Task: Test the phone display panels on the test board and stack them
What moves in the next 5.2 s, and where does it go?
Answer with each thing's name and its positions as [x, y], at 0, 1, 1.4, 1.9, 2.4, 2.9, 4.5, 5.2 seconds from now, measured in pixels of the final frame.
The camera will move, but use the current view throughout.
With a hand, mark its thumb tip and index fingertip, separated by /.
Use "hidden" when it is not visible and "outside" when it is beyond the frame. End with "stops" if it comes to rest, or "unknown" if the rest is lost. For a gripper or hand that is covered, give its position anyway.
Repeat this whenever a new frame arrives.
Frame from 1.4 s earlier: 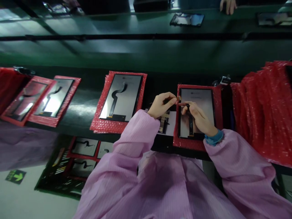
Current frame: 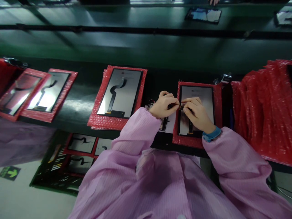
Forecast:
display panel with black flex cable: [197, 111] [197, 111] [197, 111] [197, 111] [197, 111] [197, 111] [168, 102] [176, 105]
orange test board ribbon cable: [178, 105] [179, 105] [179, 105] [176, 106] [170, 98] [170, 98] hidden hidden
left hand: [177, 105]/[177, 109] [180, 106]/[177, 109] [180, 106]/[178, 109] [179, 108]/[177, 108] [159, 129]/[165, 122] [161, 130]/[168, 121] [159, 95]/[166, 92] [171, 111]/[171, 100]
right hand: [184, 108]/[184, 112] [182, 108]/[183, 112] [183, 108]/[183, 112] [181, 109]/[181, 113] [198, 100]/[193, 97] [217, 124]/[214, 119] [184, 118]/[188, 105] [167, 128]/[196, 98]

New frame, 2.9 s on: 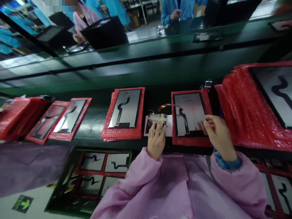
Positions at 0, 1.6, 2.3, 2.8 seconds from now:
display panel with black flex cable: [190, 114] [164, 109] [171, 111] [171, 111]
left hand: [161, 135]/[166, 126] [153, 105]/[159, 102] [166, 116]/[165, 108] [150, 110]/[167, 107]
right hand: [205, 121]/[204, 118] [176, 120]/[180, 110] [162, 128]/[178, 102] [175, 156]/[171, 135]

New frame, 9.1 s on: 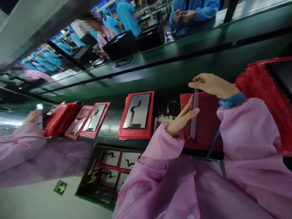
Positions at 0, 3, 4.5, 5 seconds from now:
display panel with black flex cable: [194, 114] [204, 119] stops
orange test board ribbon cable: [172, 104] [172, 104] [178, 115] [173, 110]
left hand: [197, 108]/[199, 95] [182, 144]/[187, 139] [179, 116]/[179, 119] [170, 107]/[172, 108]

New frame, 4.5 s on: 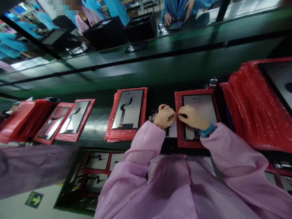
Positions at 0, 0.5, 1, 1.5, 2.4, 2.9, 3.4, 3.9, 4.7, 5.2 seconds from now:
display panel with black flex cable: [200, 117] [200, 117] [200, 117] [200, 117] [206, 111] [132, 106] [127, 112] stops
red bubble wrap sleeve: [199, 120] [199, 120] [199, 120] [199, 120] [204, 113] [132, 110] [127, 115] stops
display panel with black flex cable: [279, 85] [279, 85] [279, 85] [279, 85] [279, 85] [279, 85] [279, 85] [279, 85] outside [197, 117]
red bubble wrap sleeve: [276, 89] [276, 89] [276, 89] [276, 89] [276, 89] [276, 89] [276, 89] [276, 89] outside [197, 121]
orange test board ribbon cable: [173, 114] [169, 108] [164, 102] stops
left hand: [175, 114]/[175, 118] [165, 105]/[167, 106] [194, 139]/[189, 123] [195, 139]/[187, 123] [192, 130]/[174, 115] [120, 115]/[119, 114] [108, 120]/[106, 118] [213, 152]/[219, 152] [270, 138]/[253, 128] [193, 130]/[188, 123]
right hand: [178, 116]/[178, 119] [185, 108]/[184, 111] [214, 99]/[214, 99] [209, 92]/[211, 94] [231, 76]/[234, 82] [196, 91]/[192, 92] [193, 106]/[192, 104] [285, 136]/outside [243, 158]/[243, 153] [206, 141]/[212, 131]

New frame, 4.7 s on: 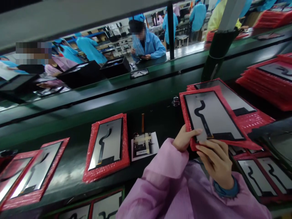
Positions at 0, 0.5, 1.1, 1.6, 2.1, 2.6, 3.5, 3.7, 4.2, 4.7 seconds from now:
display panel with black flex cable: [212, 117] [170, 129] stops
red bubble wrap sleeve: [214, 120] [171, 132] stops
orange test board ribbon cable: [143, 123] [143, 123] [143, 123] [140, 121] [140, 115] [143, 119] [153, 128] stops
left hand: [205, 130]/[200, 126] [168, 141]/[166, 135] [144, 128]/[142, 124] [142, 123]/[136, 116] [141, 117]/[141, 118] [143, 118]/[145, 120] [153, 129]/[154, 131] stops
right hand: [200, 150]/[197, 147] [181, 147]/[184, 137] [176, 141]/[174, 134] [162, 129]/[161, 116] [163, 132]/[159, 118] [158, 126]/[156, 113] [155, 128]/[159, 131] stops

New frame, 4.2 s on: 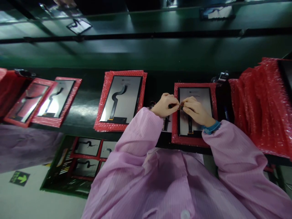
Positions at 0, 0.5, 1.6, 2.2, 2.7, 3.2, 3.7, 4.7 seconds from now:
display panel with black flex cable: [195, 112] [195, 112] [195, 112] [195, 112] [195, 112] [195, 112] [195, 112] [168, 108]
orange test board ribbon cable: [178, 105] [178, 105] [177, 104] [176, 105] [170, 99] [170, 99] [170, 99] hidden
left hand: [178, 106]/[177, 110] [178, 106]/[177, 110] [180, 106]/[177, 109] [180, 108]/[179, 108] [163, 114]/[163, 110] [164, 128]/[169, 121] [175, 133]/[181, 127] [160, 101]/[164, 90]
right hand: [182, 107]/[183, 113] [183, 107]/[183, 113] [181, 108]/[184, 114] [181, 108]/[183, 113] [190, 101]/[183, 100] [192, 99]/[187, 99] [203, 130]/[209, 119] [179, 127]/[179, 114]

